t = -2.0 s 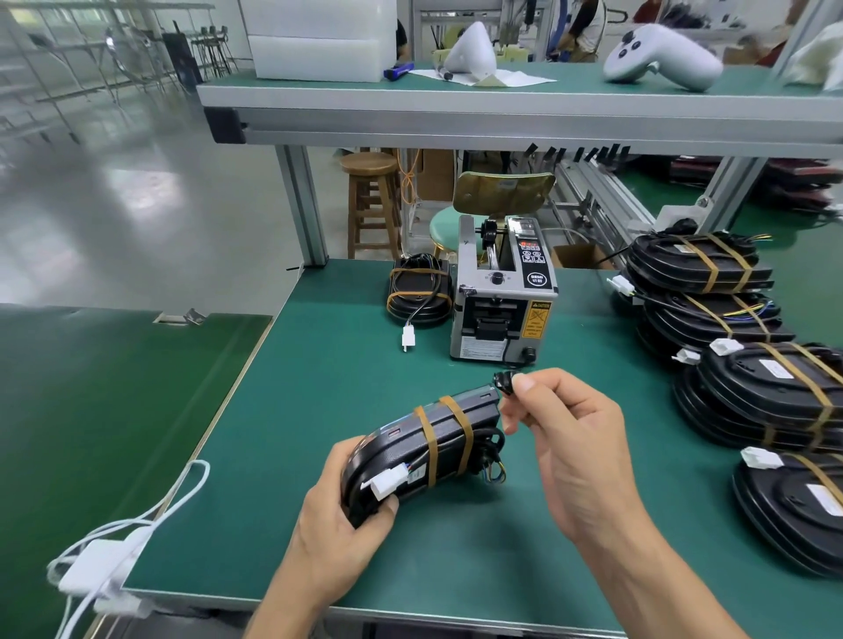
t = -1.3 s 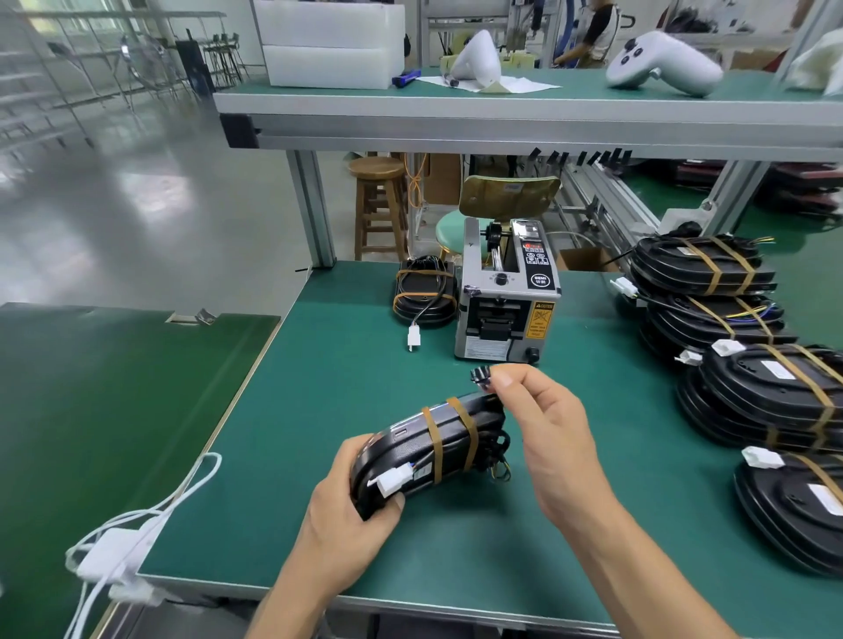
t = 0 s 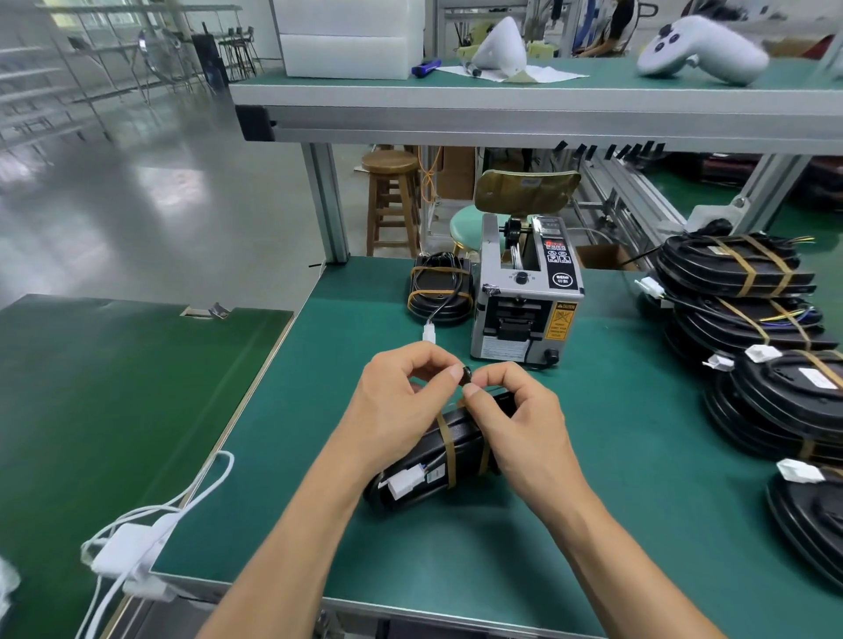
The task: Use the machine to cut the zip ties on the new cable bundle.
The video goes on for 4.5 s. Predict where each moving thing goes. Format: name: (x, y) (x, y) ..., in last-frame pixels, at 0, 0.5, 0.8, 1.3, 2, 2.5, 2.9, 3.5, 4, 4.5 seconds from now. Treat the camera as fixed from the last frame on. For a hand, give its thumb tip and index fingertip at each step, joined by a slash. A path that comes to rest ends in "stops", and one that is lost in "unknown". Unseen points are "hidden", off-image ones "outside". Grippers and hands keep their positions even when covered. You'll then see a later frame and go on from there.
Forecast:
black oval lamp housing with rubber bands: (437, 457) (437, 457) (437, 457) (437, 457) (437, 457) (437, 457) (437, 457) (437, 457) (435, 449) (423, 468)
small piece of black tape: (465, 375) (465, 380) (465, 380) (461, 382) (460, 387) (459, 383) (462, 379) (454, 373) (449, 390) (425, 440)
small piece of black tape: hidden hidden hidden hidden hidden hidden (442, 357) (365, 326) (344, 418) (359, 428)
left hand: (454, 369)/(459, 380) (456, 372)/(458, 381) (459, 372)/(459, 379) (454, 368)/(459, 373) (456, 376)/(461, 376) (453, 372)/(456, 375) (432, 355)/(441, 356) (382, 363)/(362, 332) (404, 487)/(340, 419) (409, 492)/(349, 430)
right hand: (469, 388)/(468, 385) (464, 388)/(465, 387) (466, 388)/(464, 388) (467, 389)/(463, 396) (465, 385)/(457, 397) (464, 387)/(457, 397) (470, 384)/(465, 393) (458, 380)/(457, 387) (449, 390)/(459, 398) (434, 440)/(446, 456)

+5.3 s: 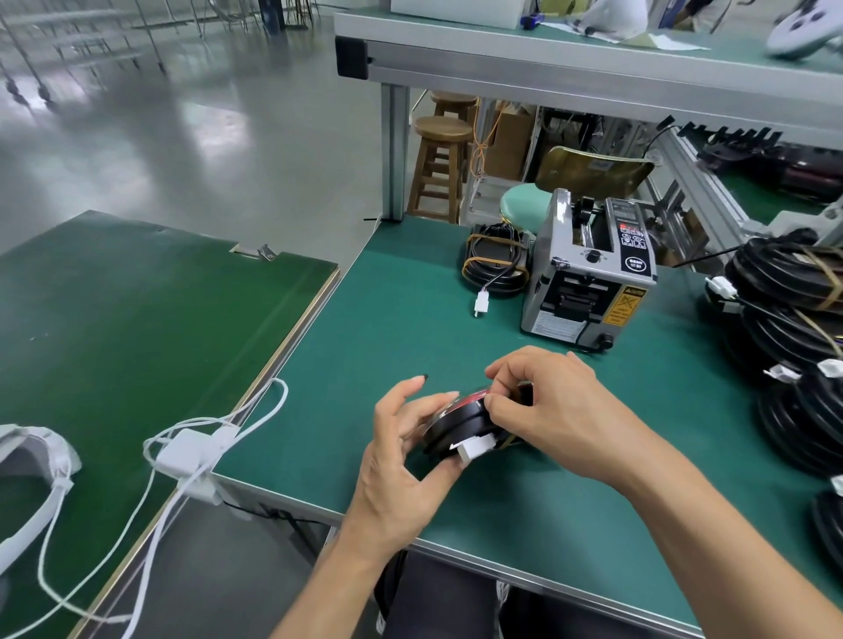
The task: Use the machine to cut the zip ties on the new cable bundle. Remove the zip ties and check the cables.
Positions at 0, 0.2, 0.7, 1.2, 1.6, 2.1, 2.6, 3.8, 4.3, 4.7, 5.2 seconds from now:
black oval lamp housing with rubber bands: (477, 422) (477, 421) (478, 422) (481, 421) (485, 419) (487, 418) (485, 419) (474, 421) (471, 418) (509, 411) (512, 415)
small piece of black tape: (425, 378) (426, 378) (426, 378) (425, 377) (425, 378) (425, 377) (424, 378) (430, 379) (438, 386) (627, 371) (580, 376)
right hand: (492, 399)/(502, 414) (491, 397)/(502, 413) (491, 399)/(505, 421) (485, 399)/(504, 413) (490, 384)/(502, 385) (504, 374)/(496, 376) (495, 374)/(484, 373) (445, 388)/(433, 372) (449, 381)/(453, 392) (629, 376)/(623, 383) (582, 373)/(578, 381)

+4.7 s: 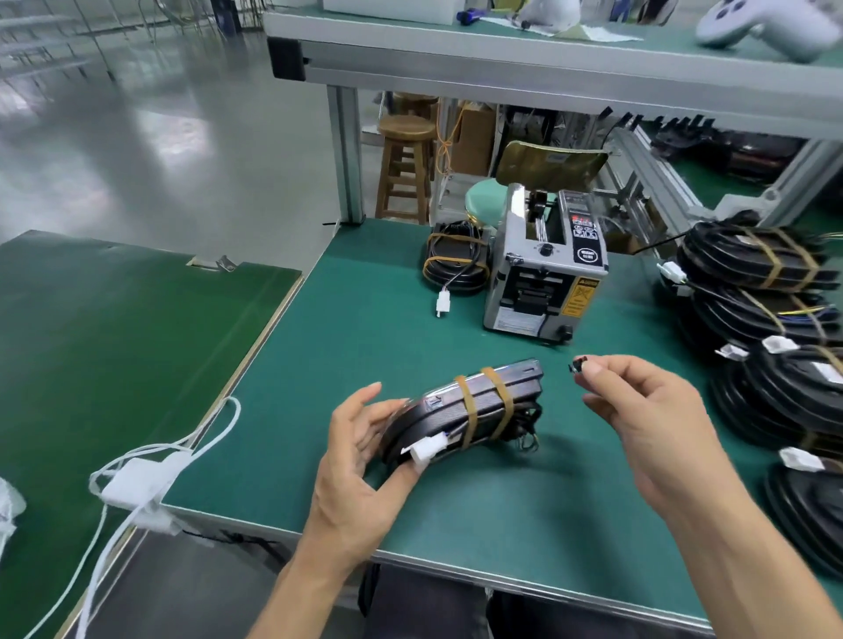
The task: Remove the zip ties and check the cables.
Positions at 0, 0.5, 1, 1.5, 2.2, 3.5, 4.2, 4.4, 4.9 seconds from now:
small piece of black tape: (578, 364) (534, 371) (529, 370) (529, 371) (530, 370) hidden hidden (531, 370) hidden
left hand: (425, 455)/(381, 384) (427, 461)/(383, 392) (431, 468)/(385, 396) (433, 471)/(386, 397) (435, 465)/(386, 395) (432, 461)/(386, 394) (432, 460)/(386, 394) (429, 463)/(388, 396) (440, 475)/(421, 409)
right hand: (582, 368)/(575, 376) (537, 368)/(532, 377) (534, 372)/(533, 376) (536, 378)/(531, 382) (532, 374)/(539, 359) (521, 364)/(519, 359) (542, 371)/(514, 357) (552, 364)/(515, 357) (505, 387)/(510, 352)

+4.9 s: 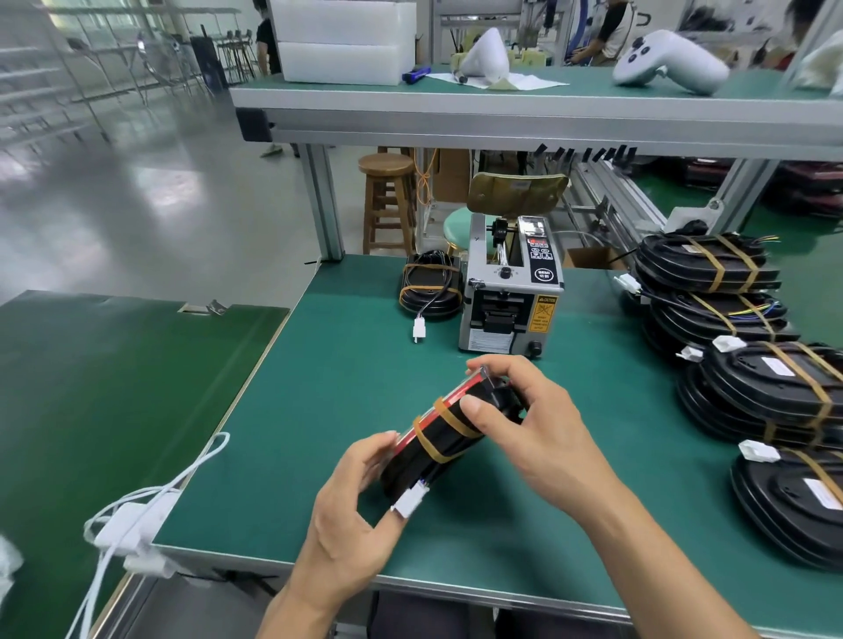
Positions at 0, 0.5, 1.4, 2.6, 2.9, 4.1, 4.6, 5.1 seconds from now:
black oval lamp housing with rubber bands: (445, 432) (394, 453) (385, 425) (390, 426) (389, 426) (396, 434) stops
left hand: (416, 494)/(394, 432) (415, 493)/(378, 415) (380, 463)/(359, 423) (386, 470)/(366, 429) (383, 471)/(364, 432) (396, 476)/(379, 439) stops
right hand: (466, 404)/(468, 371) (377, 439)/(384, 395) (515, 320)/(503, 322) (506, 312)/(505, 307) (504, 322)/(502, 328) (408, 390)/(415, 401) (406, 390)/(410, 396) (408, 392)/(409, 397)

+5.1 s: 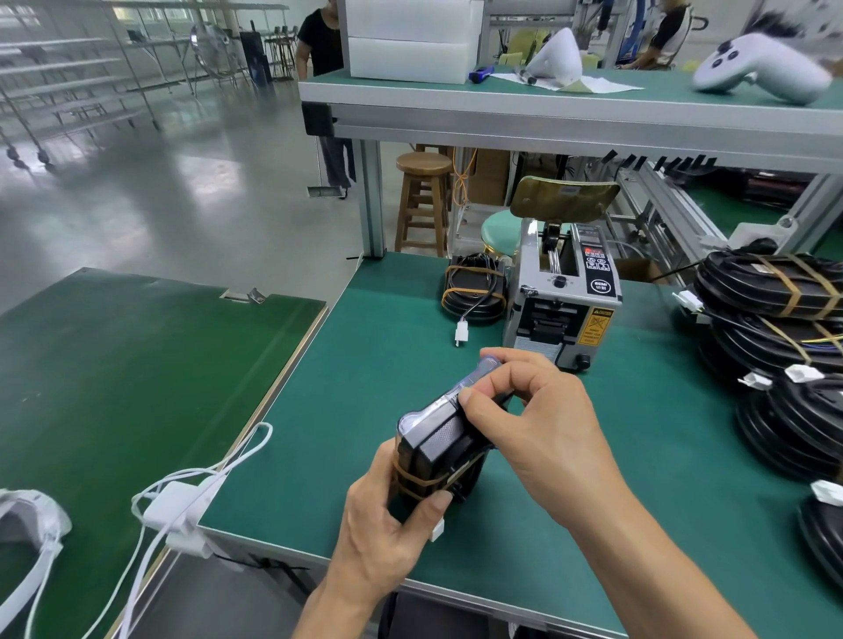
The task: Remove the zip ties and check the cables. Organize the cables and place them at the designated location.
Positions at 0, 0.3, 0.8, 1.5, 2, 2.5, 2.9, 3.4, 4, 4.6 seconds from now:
black oval lamp housing with rubber bands: (444, 440) (445, 441) (445, 441) (446, 442) (422, 415) (406, 290) stops
left hand: (444, 483)/(427, 439) (443, 483)/(427, 439) (445, 483)/(427, 438) (444, 487)/(422, 431) (414, 455)/(399, 426) (377, 277)/(391, 290) (387, 267)/(388, 288) (391, 264)/(373, 287) (350, 261)/(355, 290) (485, 421)/(497, 447)
right hand: (466, 400)/(469, 405) (469, 403)/(474, 418) (465, 395)/(476, 387) (457, 414)/(482, 381) (554, 446)/(557, 429) (538, 476)/(539, 471) (532, 473)/(538, 470) (533, 466)/(536, 462) (531, 465)/(538, 462) (614, 466)/(616, 453)

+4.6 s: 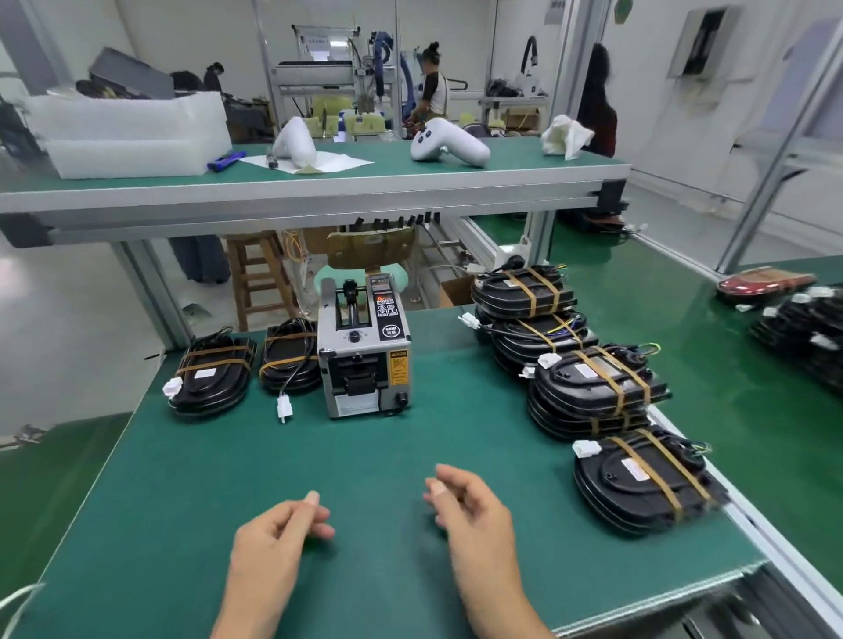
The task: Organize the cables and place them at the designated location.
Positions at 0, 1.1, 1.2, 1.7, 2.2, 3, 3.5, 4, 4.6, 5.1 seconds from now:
black oval lamp housing with rubber bands: (595, 378) (600, 373) (586, 360) (343, 473) (300, 514) (310, 527) (311, 527) (309, 528) (290, 536) (288, 539)
left hand: (313, 498)/(327, 522) (329, 523)/(339, 546) (321, 519)/(332, 528) (208, 526)/(218, 496) (255, 566)/(246, 522) (273, 597)/(254, 549) (275, 594)/(253, 548) (273, 594)/(255, 550) (279, 590)/(255, 557) (279, 587)/(254, 557)
right hand: (432, 495)/(430, 482) (581, 381)/(579, 406) (575, 380)/(579, 409) (375, 475)/(364, 433) (338, 499)/(312, 465) (378, 379)/(367, 378) (368, 373)/(369, 374) (351, 420)/(353, 425) (247, 566)/(238, 570) (247, 562)/(235, 567)

